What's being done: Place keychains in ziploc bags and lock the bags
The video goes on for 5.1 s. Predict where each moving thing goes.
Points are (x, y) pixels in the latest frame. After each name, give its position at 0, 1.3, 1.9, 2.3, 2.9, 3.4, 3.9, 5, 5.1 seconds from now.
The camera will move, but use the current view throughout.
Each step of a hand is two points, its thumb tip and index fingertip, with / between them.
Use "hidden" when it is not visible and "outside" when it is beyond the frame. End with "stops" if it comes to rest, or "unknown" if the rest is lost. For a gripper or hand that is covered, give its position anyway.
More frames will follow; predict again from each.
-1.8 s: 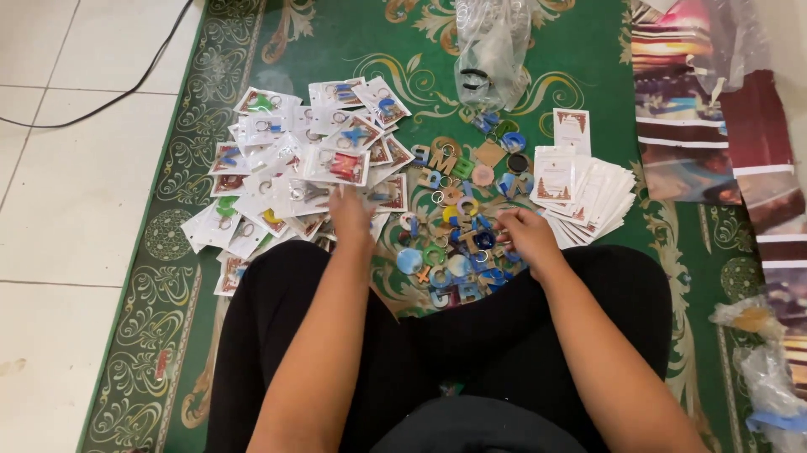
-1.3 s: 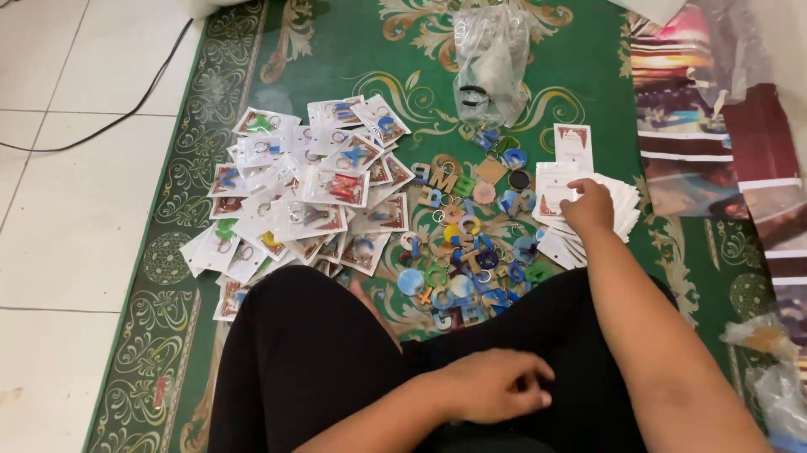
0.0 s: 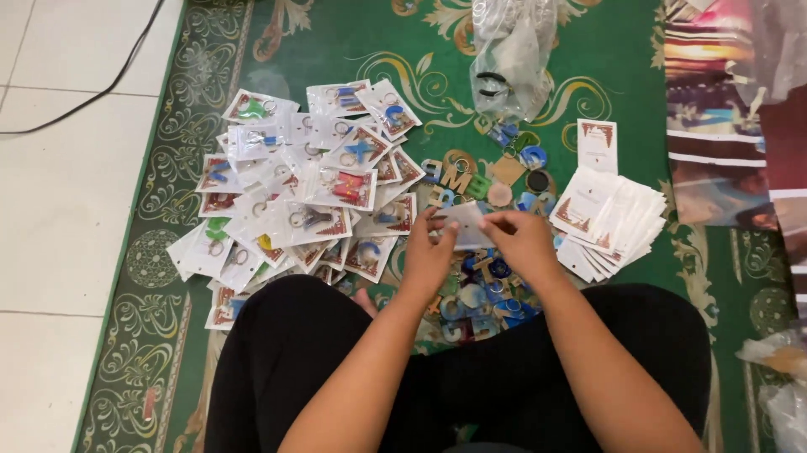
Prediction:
white printed ziploc bag: (463, 226) (442, 222) (449, 228) (455, 239) (440, 230) (440, 228) (450, 232) stops
small blue and tan letter keychain: (431, 170) (431, 170) (431, 170) (431, 170) (432, 170) (462, 173) (481, 219) (462, 233) (461, 234)
left hand: (458, 228)/(441, 212) (448, 235)/(443, 249) (456, 238)/(446, 250) (461, 271)/(451, 214) (463, 253)/(430, 225) (462, 248)/(433, 224) (461, 254)/(448, 210) (461, 263)/(447, 215) (461, 262)/(447, 214)
right hand: (486, 222)/(489, 217) (458, 234)/(449, 230) (466, 248)/(450, 247) (460, 249)/(448, 244) (435, 183)/(445, 156) (453, 181)/(462, 166) (490, 225)/(487, 209) (476, 230)/(466, 221) (474, 230)/(465, 220)

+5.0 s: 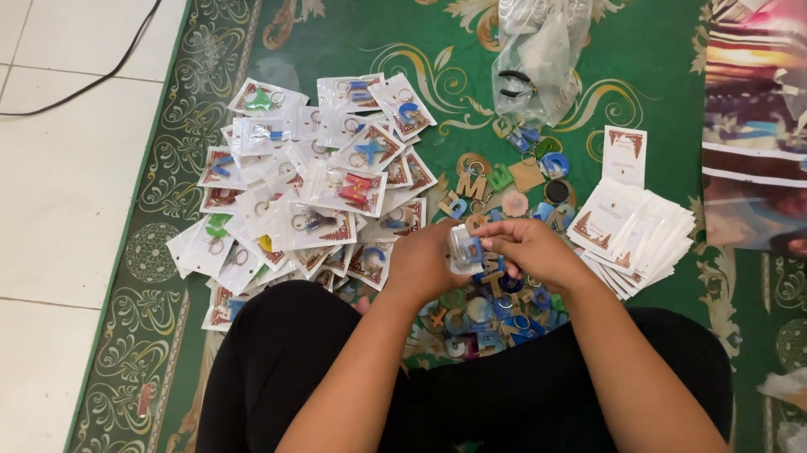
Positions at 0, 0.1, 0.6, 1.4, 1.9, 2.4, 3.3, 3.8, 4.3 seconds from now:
white printed ziploc bag: (463, 249) (462, 249) (461, 250) (463, 250) (464, 250) (461, 246) (463, 218) (470, 213) (474, 212)
small blue and tan letter keychain: (473, 248) (472, 248) (464, 254) (459, 257) (457, 256) (458, 257) (455, 219) (463, 218) (466, 217)
left hand: (470, 279)/(458, 226) (470, 278)/(458, 225) (471, 276)/(461, 224) (473, 278)/(458, 225) (478, 279)/(461, 225) (473, 275)/(457, 221) (426, 220)/(432, 214) (444, 215)/(442, 206) (450, 211)/(449, 202)
right hand: (488, 245)/(477, 233) (486, 244)/(476, 233) (481, 248)/(472, 240) (478, 245)/(477, 228) (469, 247)/(467, 233) (462, 259)/(469, 251) (500, 224)/(529, 230) (510, 215)/(518, 210) (528, 203)/(525, 194)

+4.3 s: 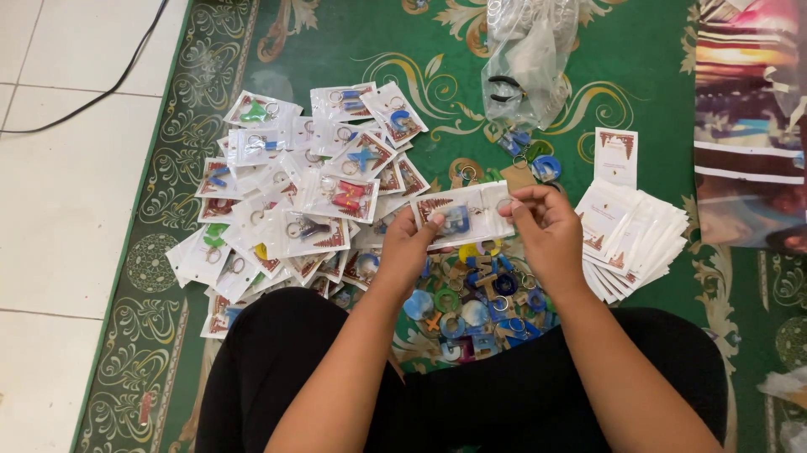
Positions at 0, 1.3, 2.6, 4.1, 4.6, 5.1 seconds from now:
white printed ziploc bag: (463, 215) (467, 226) (464, 252) (333, 179) stops
small blue and tan letter keychain: (454, 220) (456, 228) (465, 266) (347, 180) stops
left hand: (440, 215)/(439, 206) (447, 224)/(446, 210) (453, 229)/(446, 228) (313, 191)/(304, 186) (311, 193)/(303, 189) (307, 192)/(284, 192)
right hand: (515, 205)/(512, 197) (487, 213)/(476, 224) (472, 223)/(480, 224) (470, 210)/(461, 227) unknown

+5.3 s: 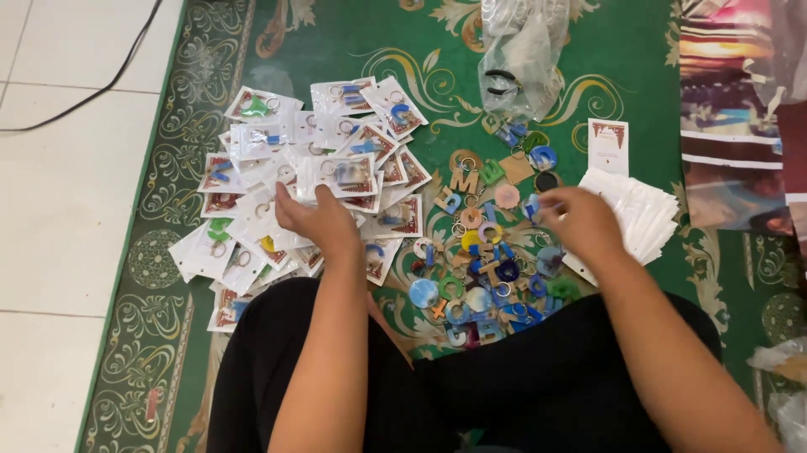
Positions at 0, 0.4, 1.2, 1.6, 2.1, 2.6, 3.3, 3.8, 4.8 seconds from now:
white printed ziploc bag: (600, 191) (586, 201) (472, 218) (465, 200) (465, 178) (470, 191) (463, 210) (467, 228) (437, 218)
left hand: (325, 190)/(285, 185) (329, 189)/(298, 179) (468, 209)/(459, 202) (430, 208)/(434, 198) (453, 210)/(432, 206) (463, 214)/(458, 234) (471, 242)/(451, 226) (468, 264)/(463, 212) (460, 245)/(427, 202)
right hand: (537, 221)/(533, 210) (572, 224)/(575, 207) (481, 219)/(478, 204) (479, 211)/(487, 188) (466, 219)/(468, 212) (468, 226)/(474, 221) (473, 235)/(455, 228) (467, 240)/(460, 229) (478, 187)/(483, 169)

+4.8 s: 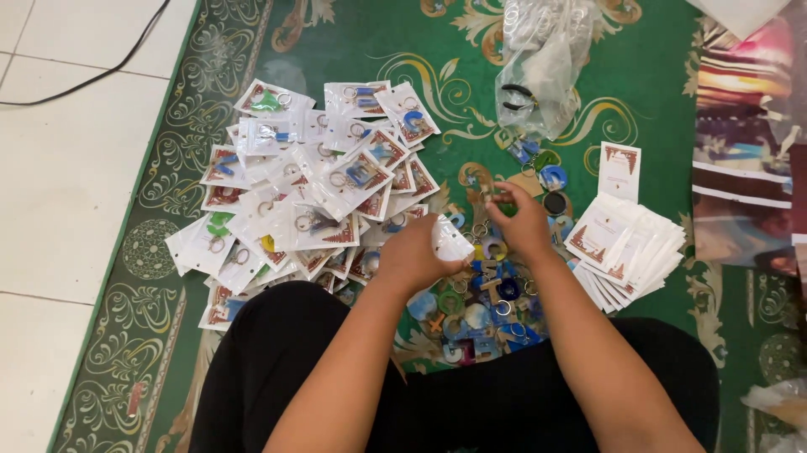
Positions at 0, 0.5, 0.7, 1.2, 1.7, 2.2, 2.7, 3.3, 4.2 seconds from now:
white printed ziploc bag: (450, 239) (458, 241) (466, 242) (469, 242) (469, 249) stops
tan and blue letter M keychain: (489, 199) (548, 225) (537, 223) (535, 215) (494, 244) (494, 254) (487, 248) stops
left hand: (467, 263)/(436, 215) (478, 267)/(448, 214) (482, 266)/(463, 215) (482, 266)/(468, 213) (474, 275)/(475, 217) (474, 285)/(481, 226) stops
right hand: (487, 202)/(493, 184) (562, 218)/(549, 224) (547, 228)/(548, 218) (536, 212)/(529, 209) (500, 249)/(494, 224) (501, 253)/(493, 235) (493, 248)/(489, 226) stops

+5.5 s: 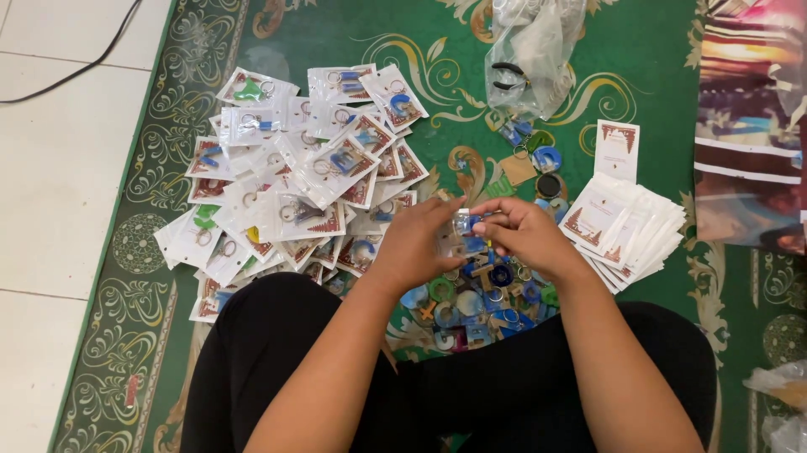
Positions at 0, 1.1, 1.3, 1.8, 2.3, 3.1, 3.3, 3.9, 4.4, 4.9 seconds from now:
white printed ziploc bag: (455, 235) (452, 206) (455, 208) (457, 209) (453, 205) (460, 207) (462, 211) (469, 214) (471, 213) (463, 203)
tan and blue letter M keychain: (467, 233) (482, 206) (485, 205) (482, 209) (470, 205) (463, 207) (460, 212) (456, 214) (456, 214) (443, 208)
left hand: (459, 265)/(464, 201) (440, 200)/(403, 172) (426, 198)/(423, 185) (425, 198)/(429, 181) (419, 197)/(423, 182) (426, 200)/(428, 181) (420, 204)/(424, 188) (435, 203)/(439, 189) (441, 205)/(444, 192) (437, 205)/(435, 190)
right hand: (479, 230)/(473, 214) (496, 202)/(501, 190) (498, 199)/(505, 189) (504, 207)/(507, 199) (503, 213)/(498, 199) (502, 213)/(497, 193) (504, 220)/(493, 203) (513, 226)/(482, 201) (528, 231)/(489, 206) (537, 211)/(506, 191)

